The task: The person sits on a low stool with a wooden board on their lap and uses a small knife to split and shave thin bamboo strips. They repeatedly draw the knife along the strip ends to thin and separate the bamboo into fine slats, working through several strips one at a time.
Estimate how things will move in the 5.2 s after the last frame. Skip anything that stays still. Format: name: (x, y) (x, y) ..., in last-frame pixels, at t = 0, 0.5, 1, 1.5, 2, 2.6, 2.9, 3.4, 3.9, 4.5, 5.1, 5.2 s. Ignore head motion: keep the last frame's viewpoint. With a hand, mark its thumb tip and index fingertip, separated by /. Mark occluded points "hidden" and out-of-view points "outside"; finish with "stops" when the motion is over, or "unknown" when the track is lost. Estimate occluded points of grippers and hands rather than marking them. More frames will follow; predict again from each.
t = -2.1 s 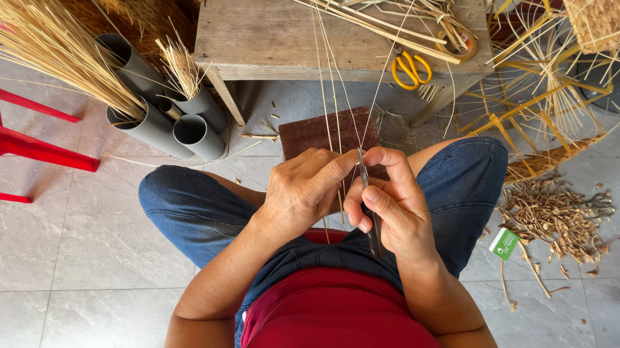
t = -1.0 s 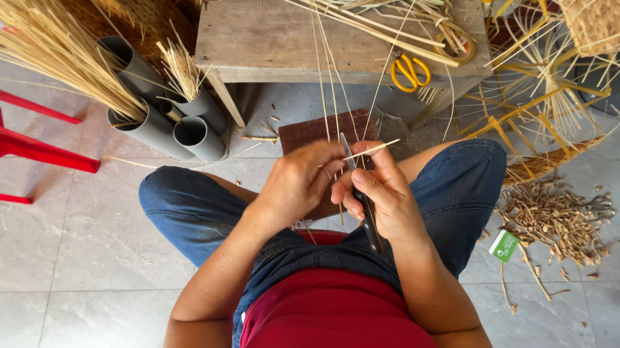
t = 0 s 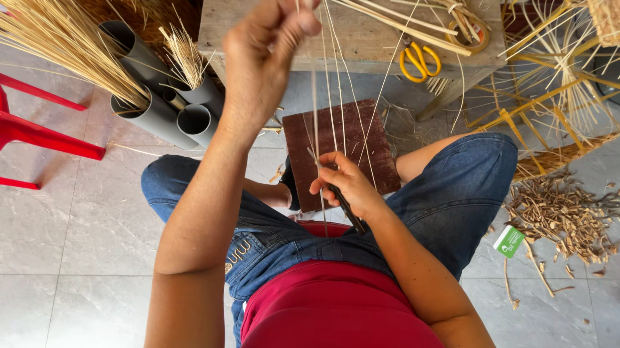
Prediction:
small black-handled knife: (335, 191) (348, 179) (344, 198) (346, 203) (350, 205) (364, 185) (357, 183) (357, 189) (361, 184) (353, 205) (395, 194) (401, 197)
thin bamboo strip: (315, 121) (338, 101) (312, 107) (294, 109) (290, 102) (276, 105) (293, 111) (314, 111) (316, 125) (264, 103) (239, 140) (216, 137)
left hand: (315, 19)/(319, 1) (335, 128)/(333, 131) (309, 55)/(309, 68) (262, 28)/(273, 42) (253, 24)/(265, 38) (205, 10)/(220, 23) (265, 42)/(272, 47) (307, 69)/(312, 64) (317, 105)/(320, 98) (265, 100)/(266, 90) (209, 126)/(216, 122) (186, 125)/(191, 118)
right hand: (322, 168)/(318, 163) (338, 150)/(333, 142) (330, 176)/(327, 172) (330, 181)/(328, 178) (334, 180)/(332, 176) (355, 159)/(343, 158) (338, 171)/(331, 173) (339, 168)/(336, 172) (346, 154)/(341, 155) (330, 186)/(327, 187) (371, 196)/(374, 196) (379, 200)/(381, 200)

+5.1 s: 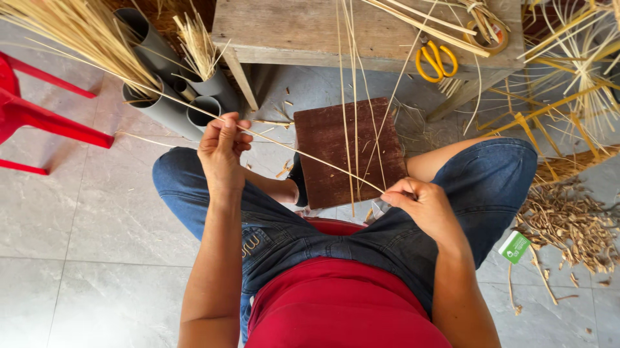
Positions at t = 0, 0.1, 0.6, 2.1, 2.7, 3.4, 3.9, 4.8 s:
small black-handled knife: (411, 196) (417, 199) (448, 197) (402, 219) (403, 228) (401, 233) stops
thin bamboo strip: (257, 135) (235, 132) (299, 149) (267, 221) (264, 246) (269, 246) (272, 247) (283, 245)
left hand: (227, 120)/(235, 117) (205, 118)/(209, 112) (182, 130)/(147, 117) (382, 180)/(386, 167) (384, 183)/(389, 170) (387, 184)/(388, 174) (387, 185)/(389, 175) (386, 194)/(392, 180)
right hand: (387, 197)/(389, 197) (395, 202)/(396, 201) (433, 193)/(439, 188) (417, 200)/(402, 168) (421, 200)/(399, 172) (416, 202)/(396, 174) (413, 201)/(395, 176) (413, 201)/(394, 181)

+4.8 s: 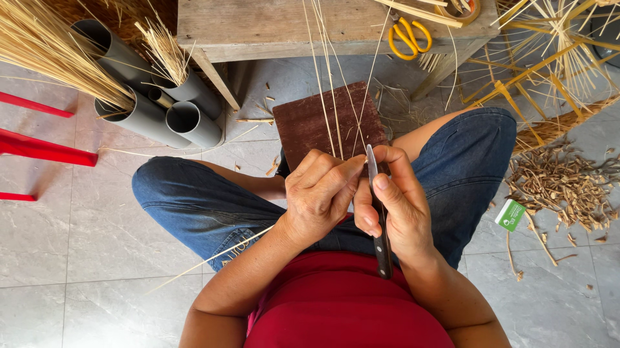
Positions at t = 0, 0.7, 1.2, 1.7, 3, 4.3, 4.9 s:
small black-handled knife: (378, 211) (388, 202) (374, 200) (361, 218) (351, 189) (363, 180) (365, 123)
thin bamboo strip: (260, 235) (219, 256) (342, 169) (305, 197) (341, 127) (294, 88) (316, 76)
left hand: (359, 173)/(361, 157) (355, 178)/(359, 161) (349, 159)/(344, 137) (375, 119)/(375, 113) (353, 116)/(353, 109) (291, 72)/(293, 69) (323, 86)/(308, 79)
right hand: (385, 175)/(366, 158) (393, 162)/(379, 154) (373, 158)/(361, 159) (339, 172)/(325, 170) (333, 156)/(329, 162) (357, 145)/(349, 146) (350, 95)/(358, 86)

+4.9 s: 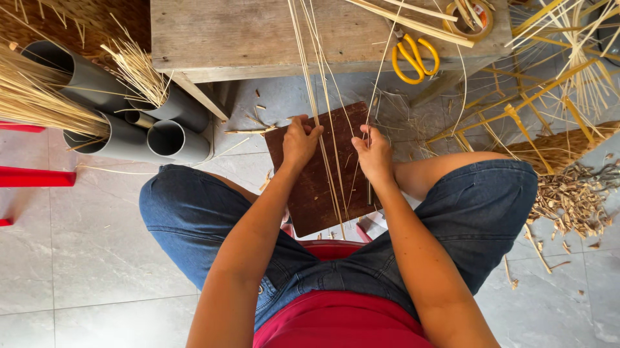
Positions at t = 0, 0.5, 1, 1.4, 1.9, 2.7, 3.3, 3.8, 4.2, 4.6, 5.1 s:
small black-handled knife: (369, 164) (347, 147) (342, 142) (375, 137) (357, 152) (325, 219) (368, 213) (360, 255) (404, 304) (404, 297) (401, 312)
wider bamboo strip: (382, 63) (382, 63) (382, 63) (380, 66) (340, 68) (295, 87) (222, 148) (138, 229) (225, 217) (224, 215) (233, 209)
bunch of fine bamboo slats: (327, 102) (321, 109) (317, 109) stops
left hand: (323, 123)/(305, 114) (324, 124)/(329, 124) (333, 124)/(339, 128) (328, 128)/(334, 127) (327, 116)/(326, 106) (282, 83)/(277, 50) outside (310, 252)/(323, 232) (292, 261)/(306, 252) (310, 272)/(323, 267) (353, 305)/(358, 301)
right hand: (352, 133)/(361, 122) (333, 137)/(338, 139) (333, 134)/(334, 128) (355, 128)/(358, 131) (337, 151)/(333, 147) (310, 230)/(312, 230) (345, 222)/(342, 219) (331, 249)/(335, 241) (416, 257)/(381, 237) (418, 303)/(389, 261) (406, 317)/(397, 264)

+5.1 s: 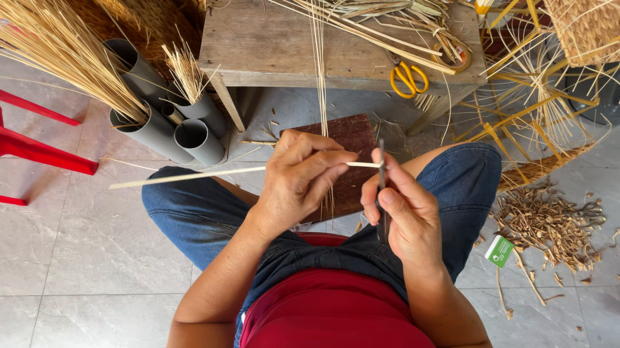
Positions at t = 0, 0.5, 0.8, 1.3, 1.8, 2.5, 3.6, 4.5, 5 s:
small black-handled knife: (382, 191) (379, 208) (372, 211) (370, 210) (368, 213) (365, 214) (367, 217) stops
wider bamboo strip: (247, 170) (244, 196) (360, 173) (357, 174) (356, 178) stops
left hand: (345, 169)/(349, 155) (363, 181)/(368, 167) (357, 183)/(360, 169) (357, 183)/(358, 167) (355, 186)/(356, 170) stops
right hand: (385, 193)/(380, 154) (392, 201)/(378, 162) (384, 207)/(376, 164) (379, 205)/(370, 166) (378, 209)/(367, 171) (373, 208)/(362, 174) (375, 213)/(366, 172) stops

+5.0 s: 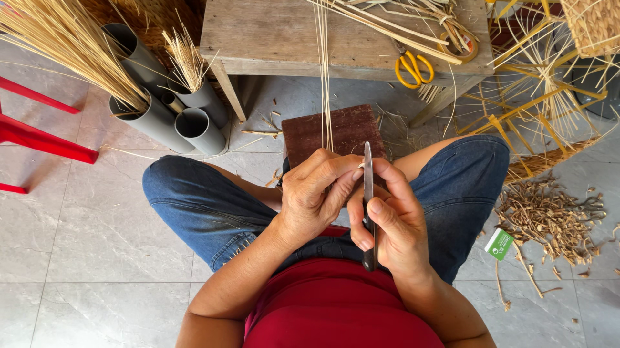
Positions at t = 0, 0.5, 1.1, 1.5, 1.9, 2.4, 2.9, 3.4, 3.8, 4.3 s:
left hand: (361, 173)/(360, 159) (360, 175)/(359, 161) (357, 181)/(356, 170) (357, 181)/(355, 172) (358, 179)/(357, 167) (355, 180)/(354, 171) (355, 179)/(351, 173) (349, 179)/(348, 170) stops
right hand: (377, 203)/(369, 160) (376, 205)/(368, 162) (375, 203)/(367, 167) (378, 206)/(364, 167) (375, 203)/(365, 165) (375, 202)/(364, 168) (369, 197)/(361, 165) (373, 192)/(363, 162) (366, 193)/(357, 165) (367, 191)/(355, 166)

